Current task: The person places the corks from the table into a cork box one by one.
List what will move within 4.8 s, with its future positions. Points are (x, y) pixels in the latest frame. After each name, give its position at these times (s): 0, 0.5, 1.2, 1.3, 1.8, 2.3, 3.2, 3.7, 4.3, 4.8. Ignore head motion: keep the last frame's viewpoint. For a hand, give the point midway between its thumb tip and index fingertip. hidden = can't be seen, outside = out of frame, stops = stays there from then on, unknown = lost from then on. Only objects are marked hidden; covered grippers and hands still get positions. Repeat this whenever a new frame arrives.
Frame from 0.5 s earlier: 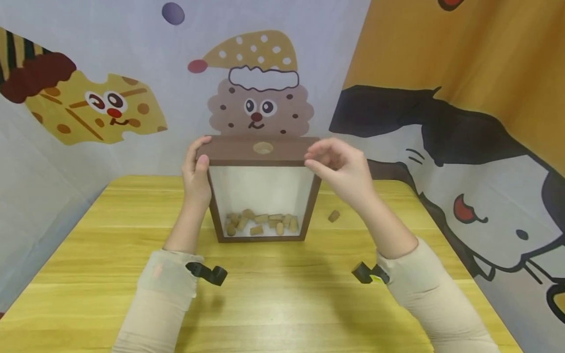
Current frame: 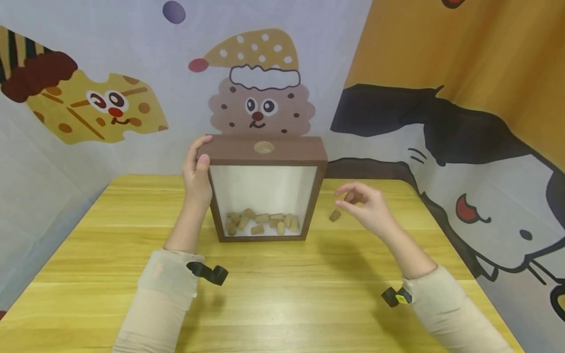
small tan cork: (335, 216) (335, 216) (333, 214) (334, 215) (337, 210) (344, 200) (316, 167) (277, 134) (265, 139) (264, 140)
right hand: (339, 199) (341, 210) (335, 216) (334, 216) (336, 212) (343, 200) (316, 168) (277, 135) (264, 137) (263, 137)

